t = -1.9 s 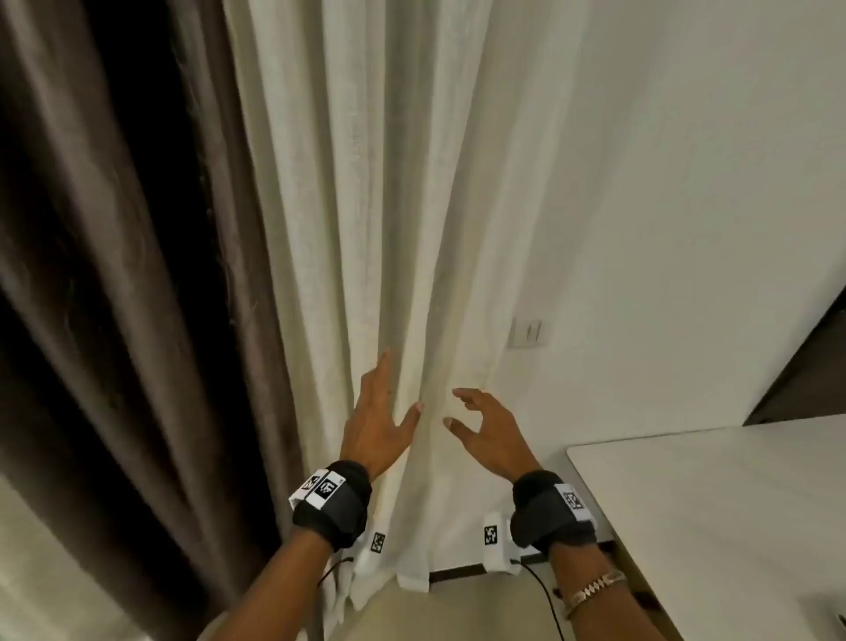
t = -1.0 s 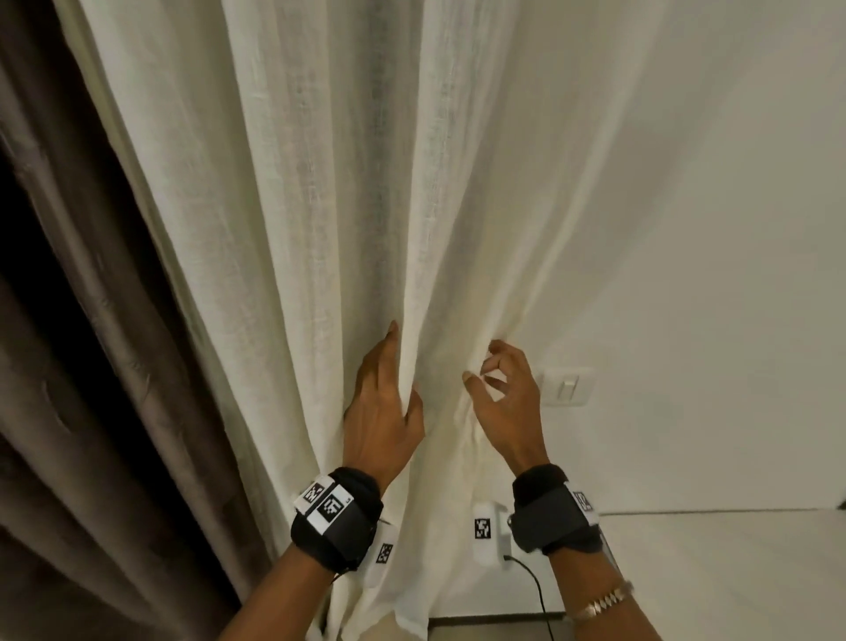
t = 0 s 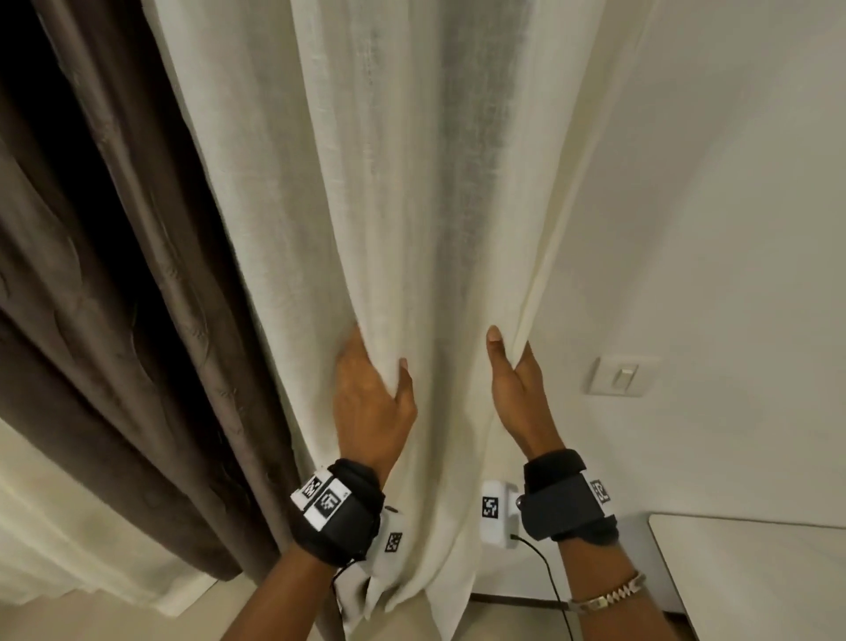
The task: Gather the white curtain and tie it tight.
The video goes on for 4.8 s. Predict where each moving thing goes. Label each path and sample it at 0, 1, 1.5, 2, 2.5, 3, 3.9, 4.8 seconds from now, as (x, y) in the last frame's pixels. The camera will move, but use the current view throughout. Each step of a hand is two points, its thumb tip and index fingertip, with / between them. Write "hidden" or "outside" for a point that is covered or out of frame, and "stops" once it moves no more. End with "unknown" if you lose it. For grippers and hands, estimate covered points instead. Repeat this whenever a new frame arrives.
white sheer curtain: (397, 264) (385, 243) (433, 245) (416, 255) (408, 306) (421, 309) (420, 302) (452, 305)
left hand: (402, 361)/(365, 323) (427, 386)/(425, 360) (403, 356)/(302, 320) (444, 350)/(421, 326) (430, 370)/(418, 352) (445, 419)/(439, 405) (435, 417)/(434, 407) (464, 448)/(456, 419)
right hand: (495, 327)/(490, 315) (413, 347)/(456, 303) (519, 313)/(513, 308) (412, 432)/(428, 398) (478, 461)/(486, 464) (513, 447)/(521, 437) (432, 455)/(432, 425) (451, 451)/(445, 427)

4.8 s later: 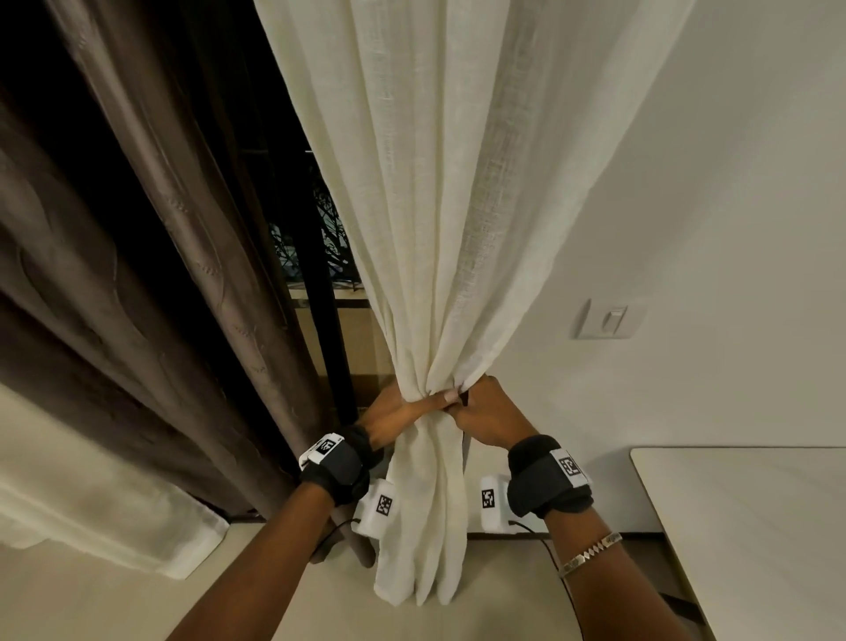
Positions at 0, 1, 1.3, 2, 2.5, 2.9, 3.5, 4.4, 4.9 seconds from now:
white sheer curtain: (443, 251) (460, 259) (461, 260) (447, 250) (435, 244) (446, 253) (427, 250) (429, 252) (416, 256)
left hand: (461, 397)/(451, 370) (434, 399)/(409, 378) (419, 398)/(409, 391) (476, 378)/(493, 362) (470, 377)/(459, 371) (474, 433)/(451, 438) (444, 394)/(436, 400) (449, 379)/(448, 367) (441, 378)/(441, 365)
right hand: (447, 401)/(439, 379) (488, 389)/(483, 390) (493, 379)/(491, 382) (453, 408)/(466, 378) (442, 397)/(447, 361) (444, 384)/(453, 369) (458, 391)/(457, 386) (466, 381)/(461, 379) (457, 378)/(453, 369)

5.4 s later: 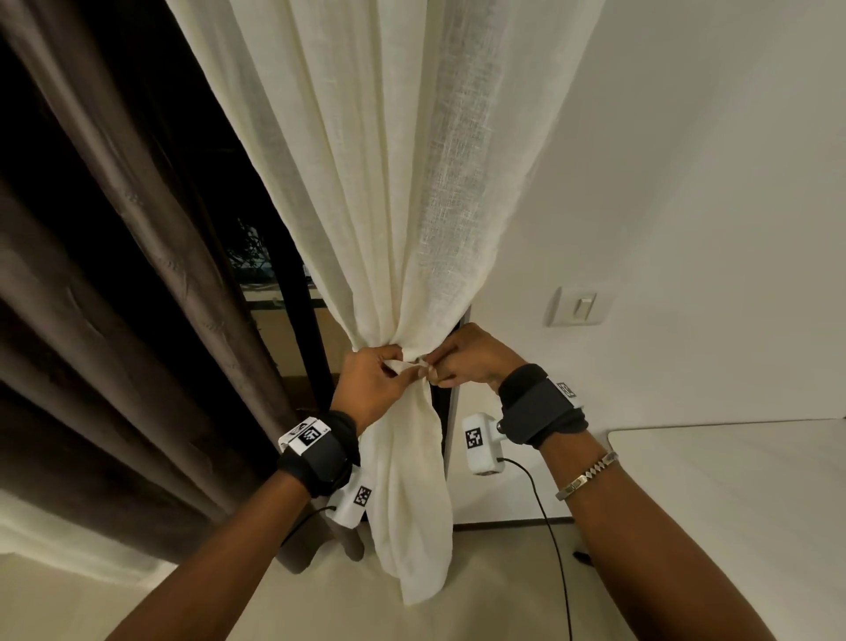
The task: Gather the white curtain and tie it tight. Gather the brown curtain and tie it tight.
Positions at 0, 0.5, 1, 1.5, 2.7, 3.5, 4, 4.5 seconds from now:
white sheer curtain: (394, 251) (400, 255) (394, 284) (421, 225) stops
brown patterned curtain: (112, 304) (112, 304) (112, 304) (112, 304) outside outside outside outside
left hand: (425, 370)/(413, 369) (418, 392)/(411, 364) (379, 387)/(361, 386) (184, 389)/(181, 387) outside outside outside outside
right hand: (435, 382)/(424, 373) (444, 359)/(439, 354) (411, 422)/(421, 429) (237, 380)/(255, 349) (133, 243)/(164, 242) (48, 228)/(143, 233) outside outside

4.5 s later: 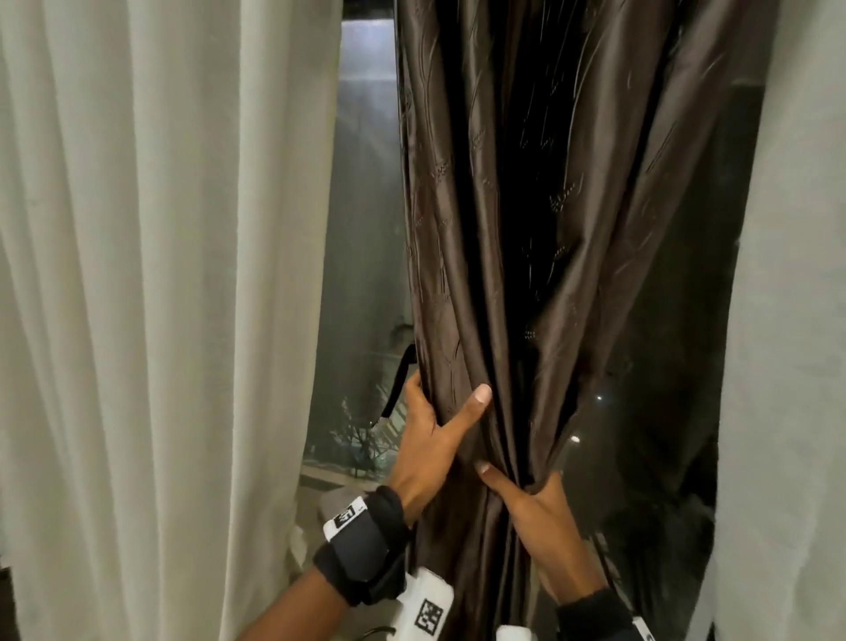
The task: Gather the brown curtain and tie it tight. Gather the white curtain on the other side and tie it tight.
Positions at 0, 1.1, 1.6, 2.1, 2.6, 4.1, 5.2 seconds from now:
brown patterned curtain: (516, 291) (489, 258) (491, 266) (499, 264) (507, 270) (350, 605) (350, 605)
white sheer curtain: (198, 317) (198, 317) (198, 317) (198, 317) (198, 317) (198, 317) (65, 375)
left hand: (490, 397)/(440, 357) (496, 419)/(450, 361) (485, 391)/(458, 363) (437, 374)/(455, 361) (457, 378)/(479, 367) (271, 404)/(277, 390) (132, 456)/(113, 440)
right hand: (477, 460)/(506, 428) (511, 408)/(529, 371) (483, 415)/(486, 395) (469, 375)/(471, 358) (472, 383)/(472, 370) (345, 403)/(348, 425) (244, 442)/(263, 440)

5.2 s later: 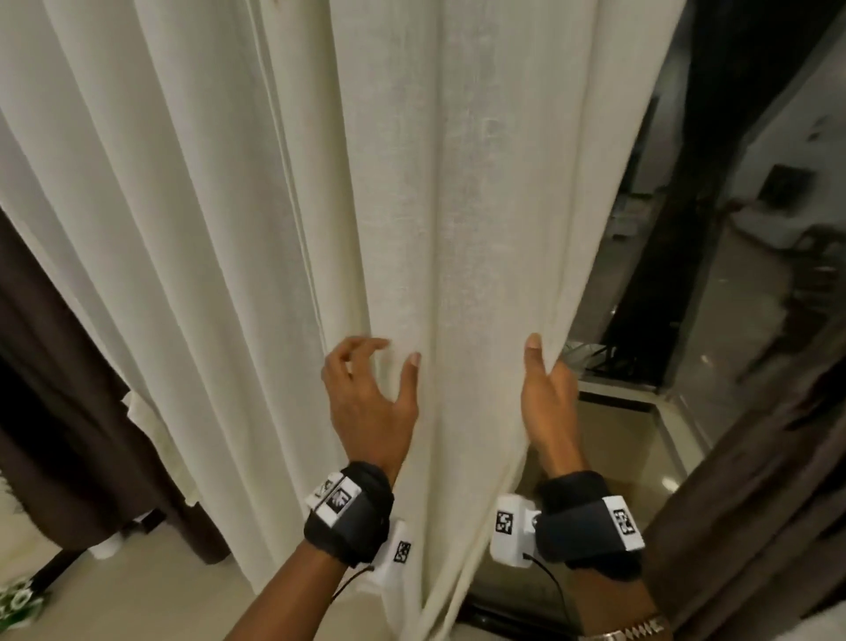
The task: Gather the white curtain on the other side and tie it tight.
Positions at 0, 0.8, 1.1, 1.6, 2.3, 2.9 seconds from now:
white sheer curtain: (456, 264) (431, 273) (450, 258) (409, 250) (419, 310) (421, 316)
left hand: (416, 356)/(386, 341) (371, 317)/(320, 291) (462, 383)/(464, 366) (451, 339)/(433, 306) (430, 392)/(426, 377) (426, 428)/(431, 404)
right hand: (537, 335)/(529, 331) (527, 319)/(517, 326) (454, 319)/(454, 315) (376, 412)/(390, 350) (415, 458)/(437, 452) (444, 412)/(445, 407)

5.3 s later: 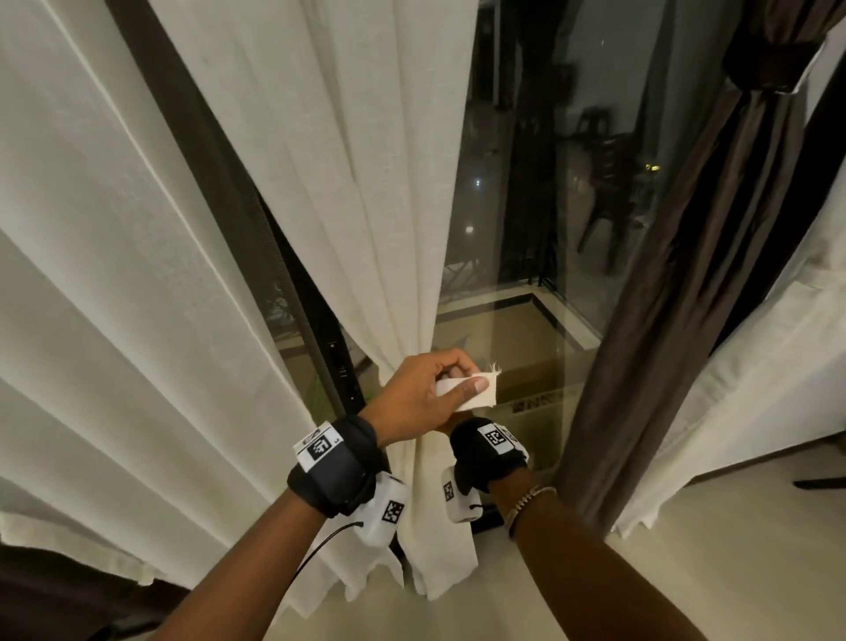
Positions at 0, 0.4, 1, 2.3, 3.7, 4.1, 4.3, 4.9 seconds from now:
white sheer curtain: (370, 244) (369, 242) (372, 248) (368, 259) (230, 317) stops
white sheer curtain: (139, 344) (139, 344) (139, 344) (139, 344) outside outside outside outside
left hand: (483, 382)/(481, 381) (417, 360)/(423, 361) (420, 374)/(416, 373) (409, 374)/(414, 361) (179, 406)/(173, 375) (97, 433)/(40, 407) (128, 460)/(134, 430) (99, 461)/(89, 439)

